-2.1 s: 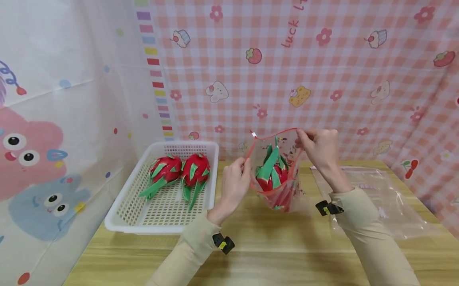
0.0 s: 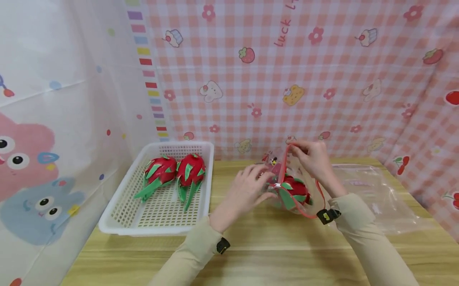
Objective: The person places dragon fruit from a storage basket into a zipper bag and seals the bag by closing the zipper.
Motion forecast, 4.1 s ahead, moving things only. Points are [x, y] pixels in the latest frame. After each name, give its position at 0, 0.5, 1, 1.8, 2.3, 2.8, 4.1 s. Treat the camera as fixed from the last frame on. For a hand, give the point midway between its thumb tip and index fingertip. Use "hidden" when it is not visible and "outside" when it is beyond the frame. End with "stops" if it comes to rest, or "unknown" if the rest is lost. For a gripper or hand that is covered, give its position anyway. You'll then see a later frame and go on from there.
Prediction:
printed bag with red zipper: [290, 181] [287, 184] [275, 180] [265, 172] [272, 183] [266, 188] [262, 189]
red dragon fruit with green leaves: [293, 194] [285, 195] [272, 197] [270, 182] [279, 191] [277, 200] [270, 202]
red dragon fruit with green leaves: [275, 172] [277, 173] [263, 176] [242, 179] [248, 181] [255, 173] [255, 173]
left hand: [271, 183] [266, 172] [254, 156] [230, 148] [232, 168] [231, 191] [231, 208]
right hand: [286, 144] [295, 150] [294, 176] [309, 159] [316, 167] [307, 179] [278, 187]

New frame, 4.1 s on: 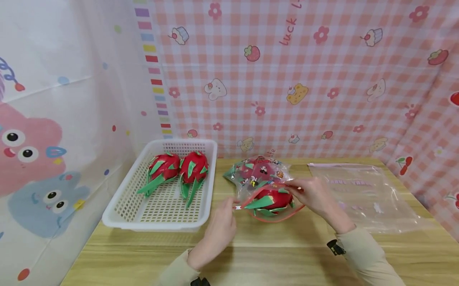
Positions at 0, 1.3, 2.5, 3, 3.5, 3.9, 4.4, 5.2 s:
left hand: [234, 204] [266, 205] [244, 191] [225, 190] [229, 195] [225, 194] [225, 197] [229, 197]
right hand: [281, 185] [277, 174] [282, 177] [294, 199] [307, 198] [303, 199] [246, 194] [231, 198]

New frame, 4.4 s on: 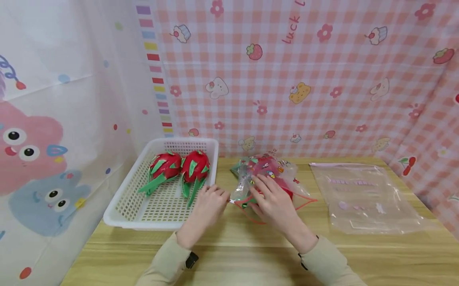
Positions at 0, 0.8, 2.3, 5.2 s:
printed bag with red zipper: [270, 180] [270, 184] [266, 184] [261, 184]
clear bag with pink zipper: [364, 196] [364, 196] [364, 196] [374, 198]
right hand: [247, 194] [232, 198] [308, 195] [407, 194]

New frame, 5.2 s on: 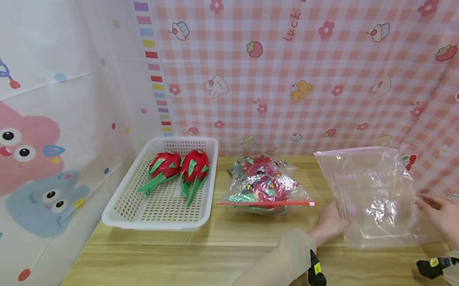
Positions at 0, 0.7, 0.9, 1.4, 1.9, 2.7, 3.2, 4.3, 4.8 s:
clear bag with pink zipper: [375, 197] [383, 174] [385, 163] [379, 152] [356, 158] [321, 177] [318, 183] [318, 174] [326, 176]
right hand: [408, 193] [424, 174] [424, 168] [416, 169] [396, 178] [375, 182] [305, 169] [326, 154] [341, 145]

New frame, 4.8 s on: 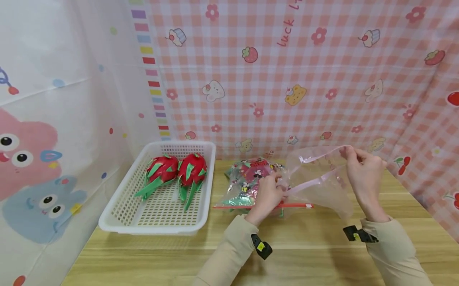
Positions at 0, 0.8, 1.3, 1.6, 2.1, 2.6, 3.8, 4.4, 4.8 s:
clear bag with pink zipper: [321, 177] [310, 178] [310, 175] [311, 173] [312, 173] stops
red dragon fruit with green leaves: [192, 170] [192, 170] [192, 170] [192, 170] [196, 169] [195, 168] [198, 153] [226, 146] [250, 148]
left hand: [280, 179] [281, 168] [273, 155] [240, 139] [204, 153] [202, 163] [204, 153] [230, 150] [251, 154]
right hand: [336, 147] [311, 155] [315, 149] [317, 148] [319, 148] [321, 149] stops

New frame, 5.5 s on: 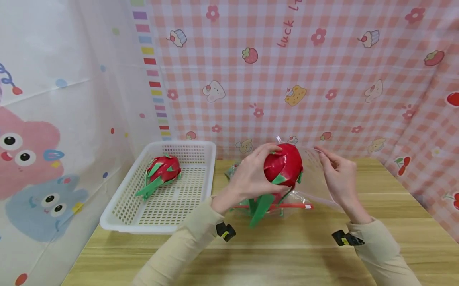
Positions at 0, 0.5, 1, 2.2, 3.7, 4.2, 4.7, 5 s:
clear bag with pink zipper: [313, 176] [317, 188] [316, 193] [314, 194] [328, 182] [329, 183] [329, 182] [333, 177]
red dragon fruit with green leaves: [283, 166] [292, 179] [291, 176] [293, 176] [313, 195] [314, 197] [318, 194] [319, 191]
left hand: [282, 167] [291, 167] [287, 162] [286, 160] [291, 170] [295, 163] [294, 170] [290, 162]
right hand: [313, 149] [306, 152] [300, 155] [300, 156] [351, 148] [351, 144] unknown

